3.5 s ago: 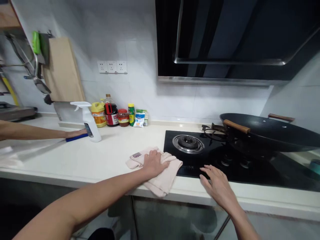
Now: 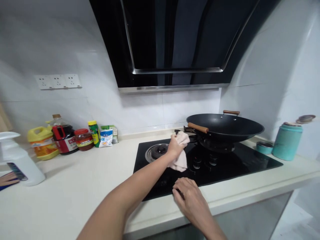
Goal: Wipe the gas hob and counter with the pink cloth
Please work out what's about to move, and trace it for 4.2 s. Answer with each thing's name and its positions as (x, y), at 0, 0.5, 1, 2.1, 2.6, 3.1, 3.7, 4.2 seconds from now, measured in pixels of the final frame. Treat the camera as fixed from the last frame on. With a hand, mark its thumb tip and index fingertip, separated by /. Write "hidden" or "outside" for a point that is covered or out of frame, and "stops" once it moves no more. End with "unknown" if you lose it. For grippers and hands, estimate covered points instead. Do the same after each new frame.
pink cloth: (180, 151) (184, 162) (151, 177) (146, 210) (101, 217) (106, 225) (113, 235) outside
left hand: (185, 146)/(177, 137) (192, 159)/(189, 153) (157, 174)/(155, 164) (161, 216)/(159, 195) (112, 213)/(113, 195) unknown
right hand: (177, 190)/(175, 193) (177, 190)/(175, 190) (180, 187)/(184, 197) (180, 191)/(183, 195) (181, 189)/(184, 194) (181, 191)/(184, 196) (181, 191)/(184, 195) (182, 190)/(185, 194)

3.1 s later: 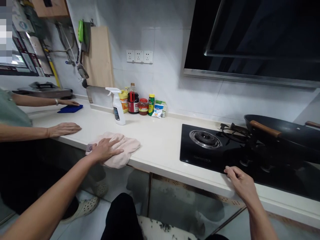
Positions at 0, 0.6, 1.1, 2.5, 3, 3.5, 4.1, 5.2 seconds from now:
pink cloth: (165, 161) (170, 168) (174, 171) (127, 143) (150, 127) (173, 125) (171, 147) (143, 144)
right hand: (226, 168)/(225, 174) (226, 168)/(225, 173) (226, 168)/(225, 173) (240, 180)/(238, 174) unknown

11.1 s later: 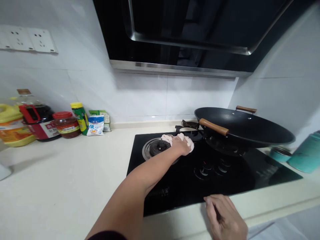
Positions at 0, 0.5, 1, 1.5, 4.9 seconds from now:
pink cloth: (180, 143) (189, 147) (187, 144) (188, 160) (141, 144)
left hand: (190, 147)/(185, 138) (198, 150)/(193, 141) (196, 147)/(191, 139) (202, 168)/(197, 156) (150, 145)/(149, 136)

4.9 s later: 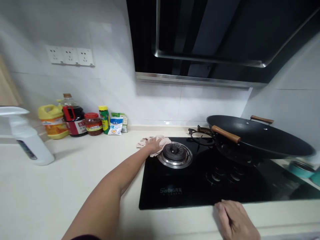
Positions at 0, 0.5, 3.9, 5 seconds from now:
pink cloth: (154, 145) (154, 165) (182, 148) (163, 163)
left hand: (163, 147)/(162, 139) (168, 168)/(163, 155) (65, 219)/(70, 209) (66, 216)/(73, 207)
right hand: (221, 207)/(215, 209) (216, 206)/(216, 210) (173, 138)/(177, 142) (150, 170)/(161, 157)

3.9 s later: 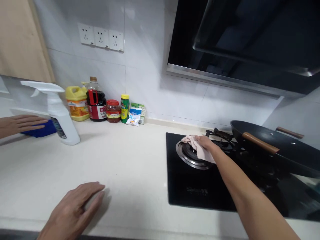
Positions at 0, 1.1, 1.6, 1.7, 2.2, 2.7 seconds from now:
pink cloth: (200, 147) (186, 159) (162, 193) (175, 195) (217, 184) (168, 203)
left hand: (102, 199)/(103, 189) (103, 196)/(105, 188) (104, 194)/(105, 188) (104, 193)/(105, 187) stops
right hand: (192, 135)/(195, 140) (174, 164)/(182, 153) (163, 210)/(167, 191) (177, 206)/(181, 192) (210, 181)/(210, 164) (155, 215)/(163, 188)

